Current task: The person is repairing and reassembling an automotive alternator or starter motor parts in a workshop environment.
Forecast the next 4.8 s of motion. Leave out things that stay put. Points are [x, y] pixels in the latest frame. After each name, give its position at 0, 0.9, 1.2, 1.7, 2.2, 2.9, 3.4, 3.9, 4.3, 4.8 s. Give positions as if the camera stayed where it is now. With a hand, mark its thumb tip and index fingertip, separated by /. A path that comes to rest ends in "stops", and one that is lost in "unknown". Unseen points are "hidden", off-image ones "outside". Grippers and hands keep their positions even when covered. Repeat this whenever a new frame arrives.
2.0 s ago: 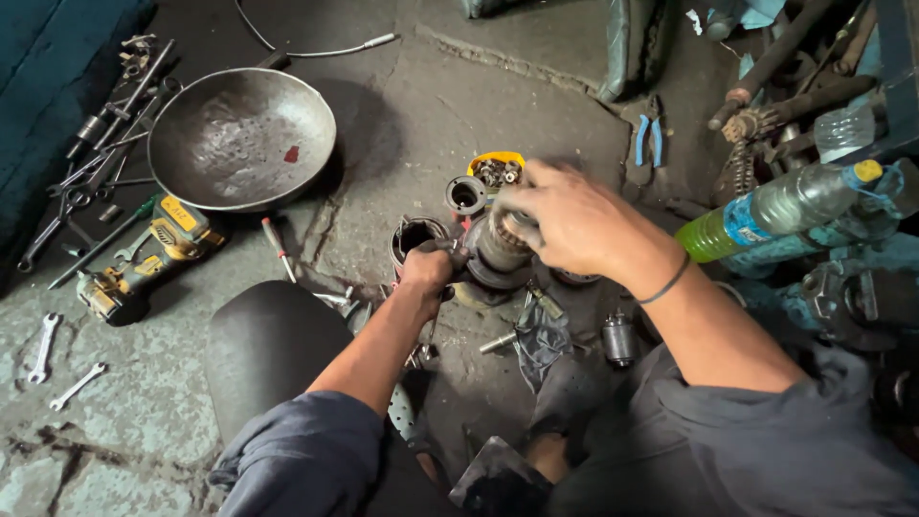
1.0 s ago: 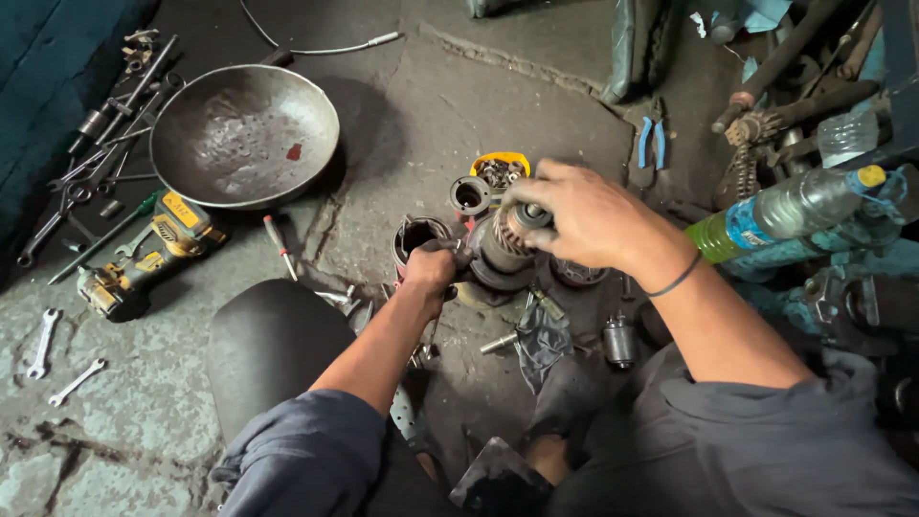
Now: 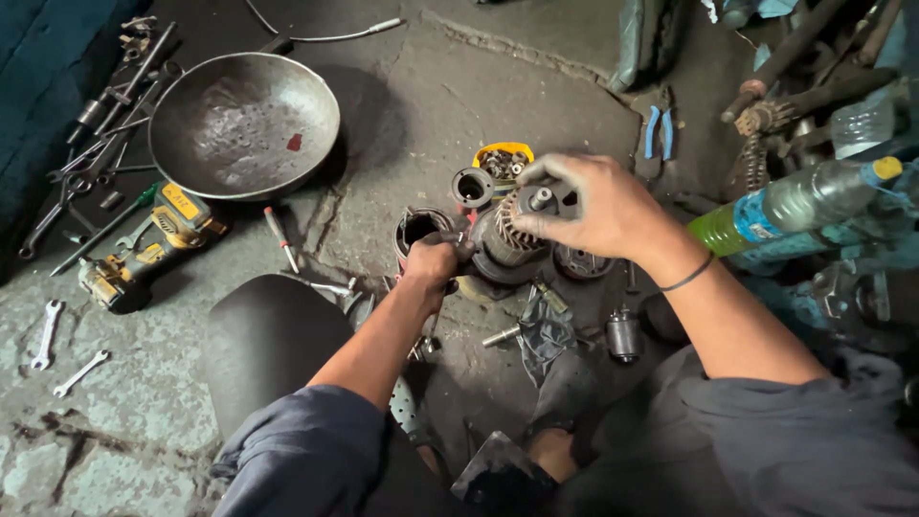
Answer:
left hand: [469, 245]/[467, 238] [476, 245]/[472, 239] [475, 246]/[470, 239] [475, 243]/[472, 236] [477, 244]/[475, 237] [473, 244]/[464, 245] [467, 269]/[452, 266] [464, 269]/[449, 254] [467, 246]/[457, 245] [473, 250]/[461, 250]
right hand: [519, 227]/[528, 184] [525, 259]/[508, 186] [517, 243]/[525, 185] [518, 248]/[512, 191] [522, 243]/[518, 190] [514, 249]/[517, 187] [511, 252]/[510, 199] [505, 263]/[494, 218] [500, 250]/[489, 214] [503, 259]/[491, 223]

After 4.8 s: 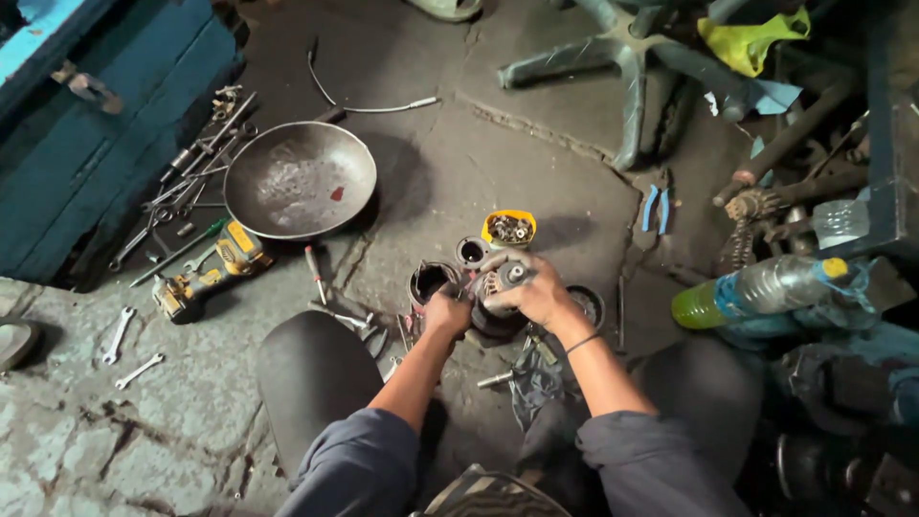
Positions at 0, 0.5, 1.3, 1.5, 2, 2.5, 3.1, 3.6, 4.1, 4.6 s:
left hand: [473, 293]/[463, 291] [477, 299]/[469, 295] [481, 316]/[472, 293] stops
right hand: [491, 303]/[484, 273] [496, 292]/[501, 269] [496, 296]/[500, 272] [493, 287]/[501, 266] [488, 286]/[496, 261] [489, 303]/[498, 249] [493, 295]/[521, 245] [490, 306]/[501, 250] [489, 302]/[520, 249] [490, 308]/[509, 251]

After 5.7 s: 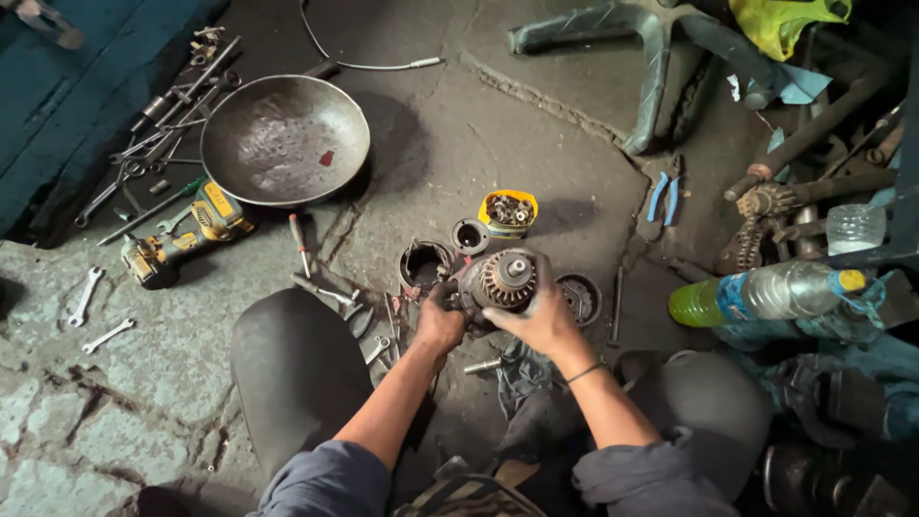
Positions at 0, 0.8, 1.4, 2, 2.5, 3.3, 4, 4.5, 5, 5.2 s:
starter motor armature with copper windings: [507, 279] [511, 277] [509, 275] [503, 276] [504, 273] [516, 271] [525, 271] stops
left hand: [476, 312]/[463, 285] [476, 312]/[464, 285] [473, 311]/[462, 285] [473, 310]/[462, 283] [475, 308]/[465, 285] [478, 309]/[467, 284] [480, 310]/[470, 297] [664, 420]/[659, 383] [711, 499]/[704, 432] [670, 506]/[681, 494]
right hand: [487, 305]/[522, 251] [486, 307]/[513, 252] [491, 301]/[521, 240] [492, 311]/[488, 249] [485, 303]/[495, 252] [484, 298]/[508, 250] [510, 291]/[538, 240] [576, 226]/[572, 229] [796, 116]/[786, 119] [870, 81]/[860, 81]

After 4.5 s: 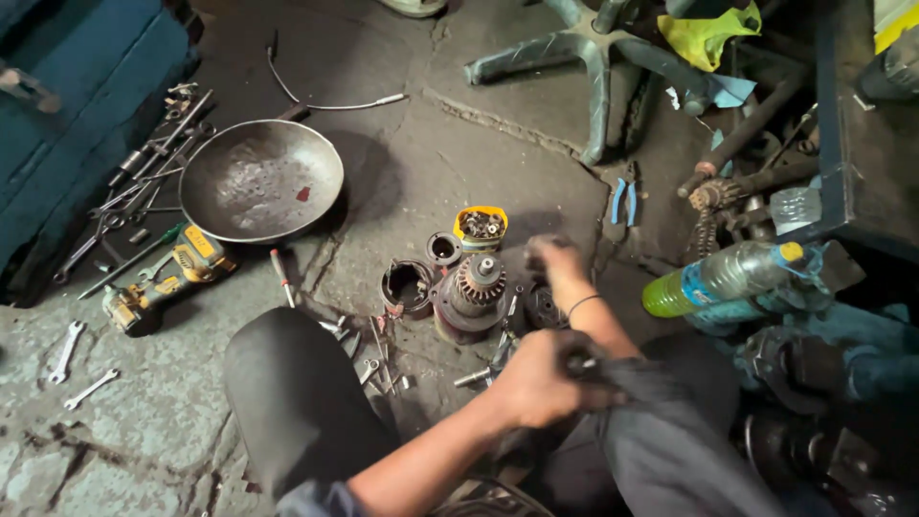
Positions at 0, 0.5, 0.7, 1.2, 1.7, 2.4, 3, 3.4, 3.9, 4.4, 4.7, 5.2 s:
left hand: [616, 401]/[612, 369] [657, 466]/[648, 406] [628, 481]/[638, 470] [429, 269]/[433, 263] [444, 298]/[437, 301] [446, 299]/[439, 300] [443, 296]/[436, 295] [445, 298]/[436, 297] [443, 296]/[436, 294] [444, 295]/[438, 294] [444, 296]/[436, 294] [436, 282]/[414, 266]
right hand: [536, 238]/[533, 241] [717, 120]/[710, 124] [773, 85]/[767, 85] [506, 331]/[534, 253] [449, 302]/[471, 256] [450, 311]/[460, 263] [455, 298]/[465, 248] [454, 301]/[470, 252] [453, 304]/[464, 256] [448, 304]/[466, 256] [457, 309]/[462, 258] [460, 315]/[471, 260]

